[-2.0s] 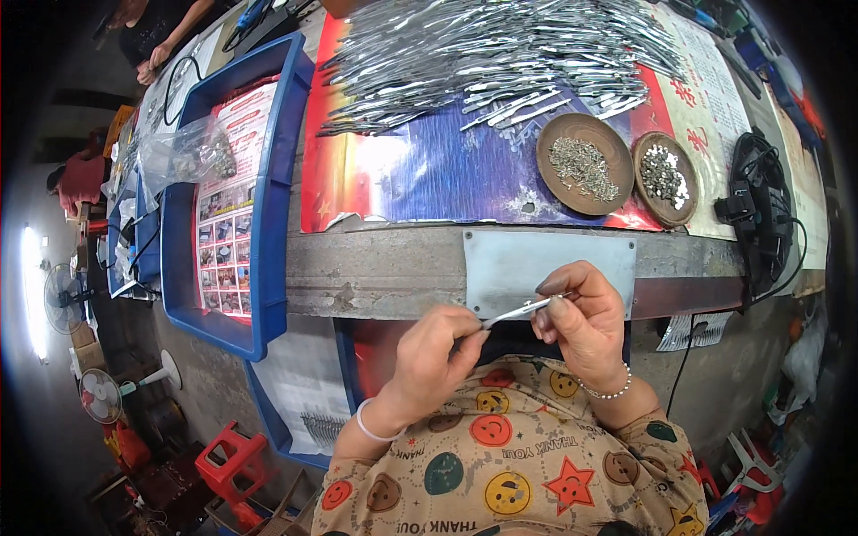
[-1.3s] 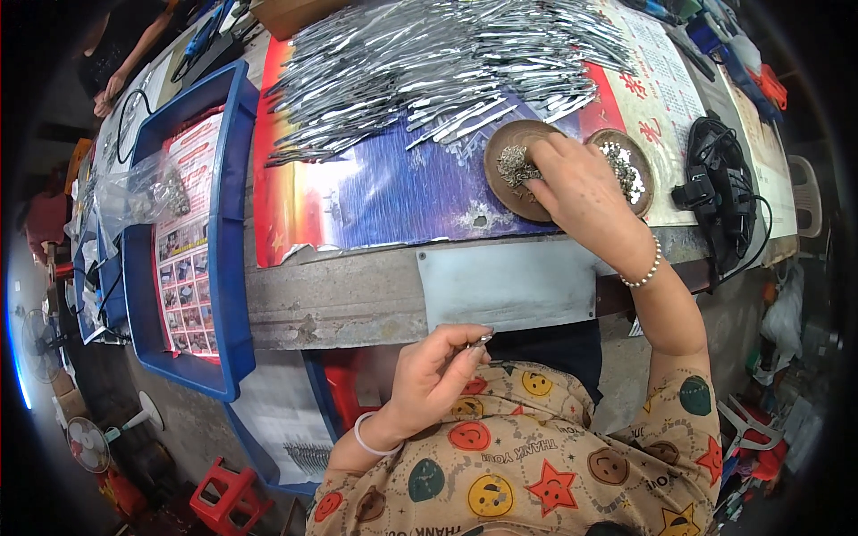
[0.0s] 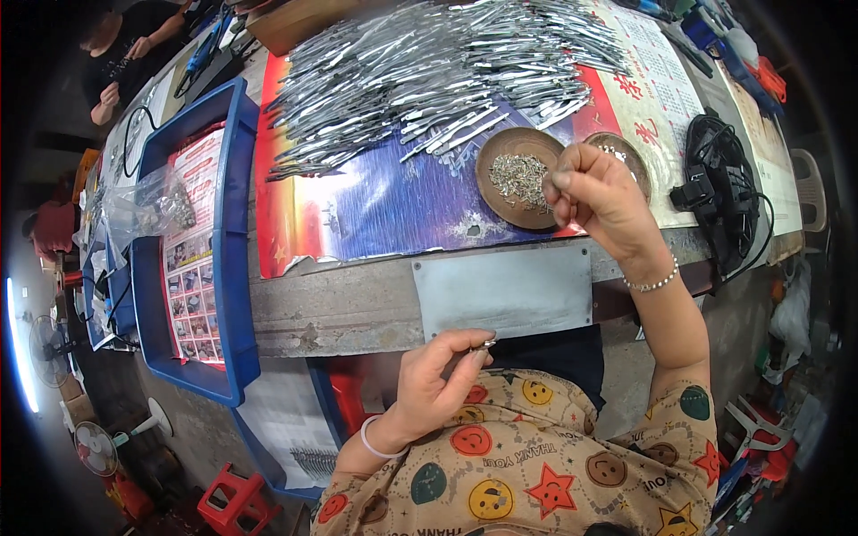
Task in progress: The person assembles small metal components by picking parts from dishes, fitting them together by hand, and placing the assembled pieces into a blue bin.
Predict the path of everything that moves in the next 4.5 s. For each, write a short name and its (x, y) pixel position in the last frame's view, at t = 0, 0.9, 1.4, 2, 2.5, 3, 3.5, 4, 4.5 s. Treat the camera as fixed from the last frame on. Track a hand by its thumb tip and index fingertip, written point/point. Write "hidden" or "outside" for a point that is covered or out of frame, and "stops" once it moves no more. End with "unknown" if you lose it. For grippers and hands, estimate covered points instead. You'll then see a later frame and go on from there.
slim pointed metal piece: (484, 346) (507, 355) (498, 354) (489, 353) (508, 356) (510, 346) (509, 318) (509, 327) (506, 329)
small round metal nut: hidden hidden hidden hidden hidden hidden (523, 321) (512, 325) (508, 331)
left hand: (477, 354)/(483, 335) (492, 361)/(488, 352) (493, 376)/(485, 367) (473, 355)/(485, 346) (492, 359)/(503, 349) (498, 353)/(508, 337) (494, 335)/(510, 309) (498, 349)/(511, 320) (501, 351)/(503, 328)
right hand: (557, 173)/(561, 180) (502, 340)/(500, 324) (515, 375)/(512, 364) (566, 294)/(572, 276) (608, 218)/(610, 201) (601, 227)/(612, 221) (532, 324)/(535, 318) (512, 340)/(522, 330) (504, 341)/(513, 323)

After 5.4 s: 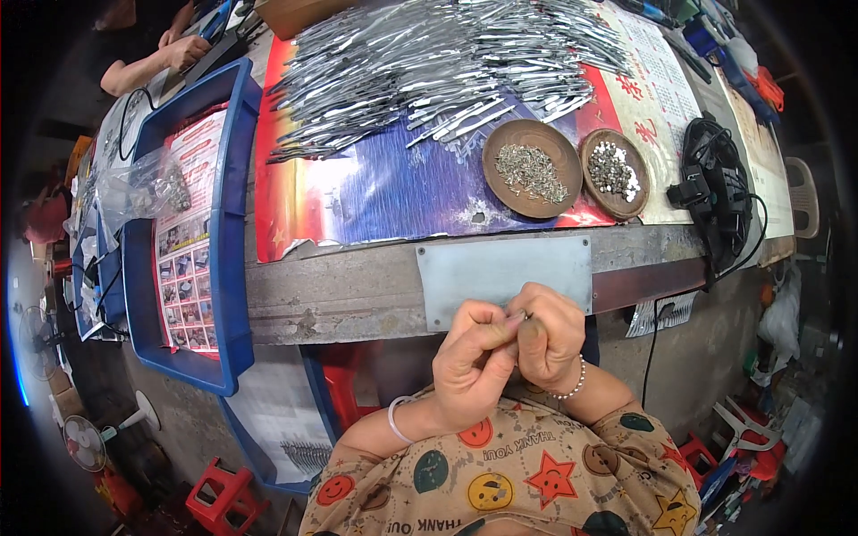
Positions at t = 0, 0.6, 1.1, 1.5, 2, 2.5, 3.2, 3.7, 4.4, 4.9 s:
slim pointed metal piece: (524, 319) (508, 319) (561, 310) (534, 332) (516, 351) (510, 335) (506, 346) (518, 338) (535, 323) (509, 336)
small round metal nut: (512, 316) (512, 317) (589, 289) (566, 309) (533, 336) (513, 334) (517, 335) (521, 337) (537, 322) (515, 333)
left hand: (509, 342)/(519, 323) (501, 338)/(502, 321) (503, 416)/(520, 349) (544, 448)/(557, 399) (564, 515)/(572, 494) outside outside outside (520, 345)/(527, 313) (500, 346)/(514, 324)
right hand: (516, 321)/(520, 319) (513, 330)/(567, 248) (580, 290)/(574, 285) (552, 315)/(548, 307) (518, 351)/(514, 335) (504, 349)/(500, 335) (504, 350)/(502, 338) (508, 349)/(508, 335) (525, 324)/(539, 322) (595, 290)/(586, 305)

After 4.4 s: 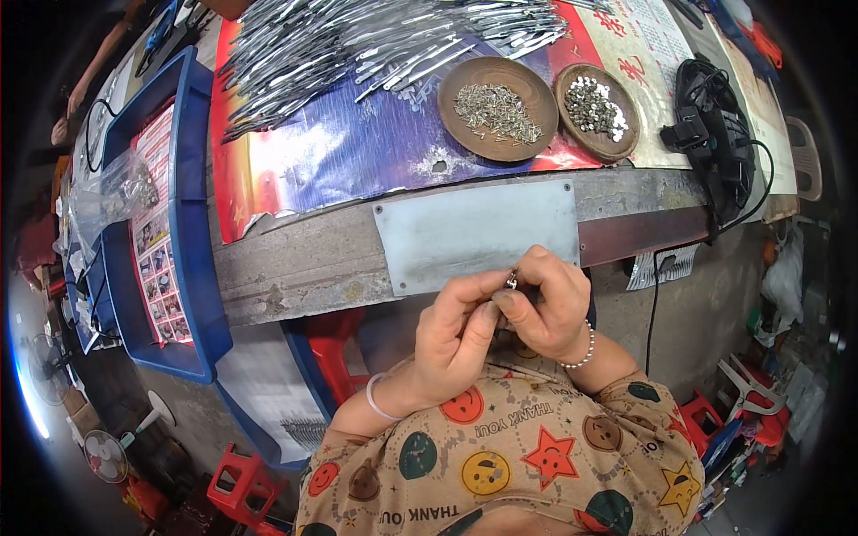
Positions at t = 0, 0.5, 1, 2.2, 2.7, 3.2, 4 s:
slim pointed metal piece: (509, 284) (483, 300) hidden hidden hidden (485, 288) (470, 308)
small round metal nut: (512, 283) (489, 296) hidden hidden hidden (488, 287) (472, 304)
left hand: (494, 309)/(500, 273) (472, 311)/(488, 286) (494, 285)/(519, 263) (494, 279)/(531, 255) (471, 286)/(506, 257) (474, 313)/(477, 274) (459, 323)/(450, 289)
right hand: (497, 286)/(515, 282) (577, 245)/(570, 261) (605, 223)/(599, 223) (585, 234)/(592, 233) (533, 297)/(540, 288) (478, 293)/(494, 282) (462, 298)/(473, 296)

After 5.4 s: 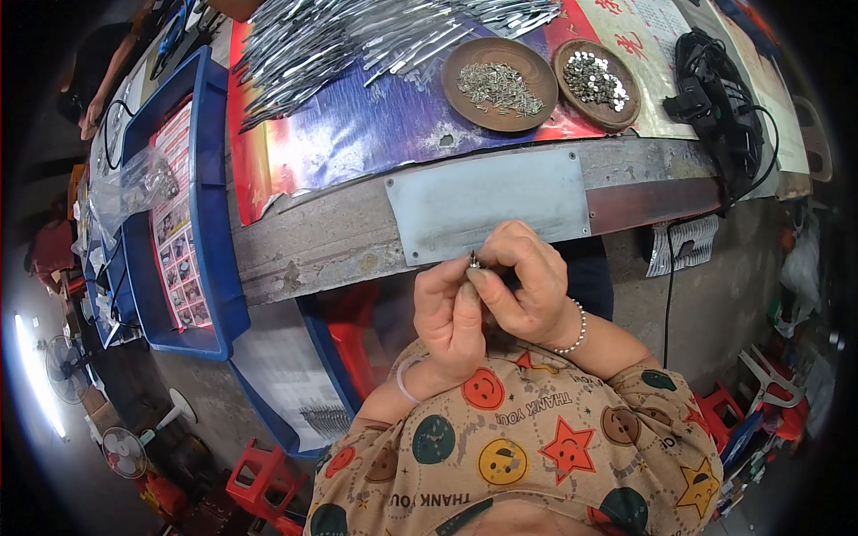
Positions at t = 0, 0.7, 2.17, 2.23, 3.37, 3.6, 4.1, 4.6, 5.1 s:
slim pointed metal piece: (473, 265) (466, 266) (491, 258) (490, 257) (451, 243) (441, 240) (453, 240) (451, 252) (456, 256)
left hand: (468, 293)/(460, 262) (458, 293)/(451, 267) (483, 290)/(482, 245) (480, 288)/(474, 245) (452, 263)/(437, 230) (446, 270)/(428, 239) (453, 268)/(440, 234) (451, 279)/(424, 240) (453, 287)/(447, 248)
right hand: (477, 270)/(486, 258) (470, 271)/(478, 261) (493, 259)/(497, 256) (486, 264)/(494, 259) (463, 361)/(444, 335) (453, 311)/(438, 289) (481, 279)/(478, 266) (526, 265)/(541, 220) (460, 269)/(469, 254)

